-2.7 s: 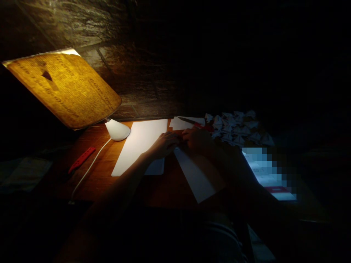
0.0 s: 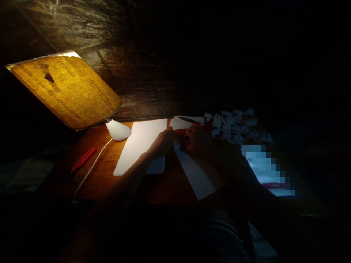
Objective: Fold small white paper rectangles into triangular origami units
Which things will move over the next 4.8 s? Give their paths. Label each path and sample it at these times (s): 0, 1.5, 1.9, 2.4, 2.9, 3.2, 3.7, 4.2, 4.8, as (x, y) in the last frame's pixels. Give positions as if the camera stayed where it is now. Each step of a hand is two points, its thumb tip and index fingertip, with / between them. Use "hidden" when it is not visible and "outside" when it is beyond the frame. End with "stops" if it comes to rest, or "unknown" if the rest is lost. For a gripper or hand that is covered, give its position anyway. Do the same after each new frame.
small folded white paper piece: (177, 145) (177, 142) (176, 141) (173, 134) (175, 136) (178, 137) (179, 144) stops
left hand: (173, 141)/(179, 140) (178, 140)/(176, 139) (179, 142)/(173, 143) (172, 134)/(164, 134) (173, 134)/(169, 130) (172, 134)/(172, 132) (176, 145)/(184, 143) (177, 146)/(183, 145) (175, 142)/(181, 142)
right hand: (182, 141)/(185, 139) (179, 141)/(179, 142) (176, 143)/(180, 144) (178, 137)/(179, 139) (181, 138)/(181, 134) (184, 135)/(184, 131) (184, 139)/(184, 138) (183, 144)/(184, 142) (183, 143)/(184, 142)

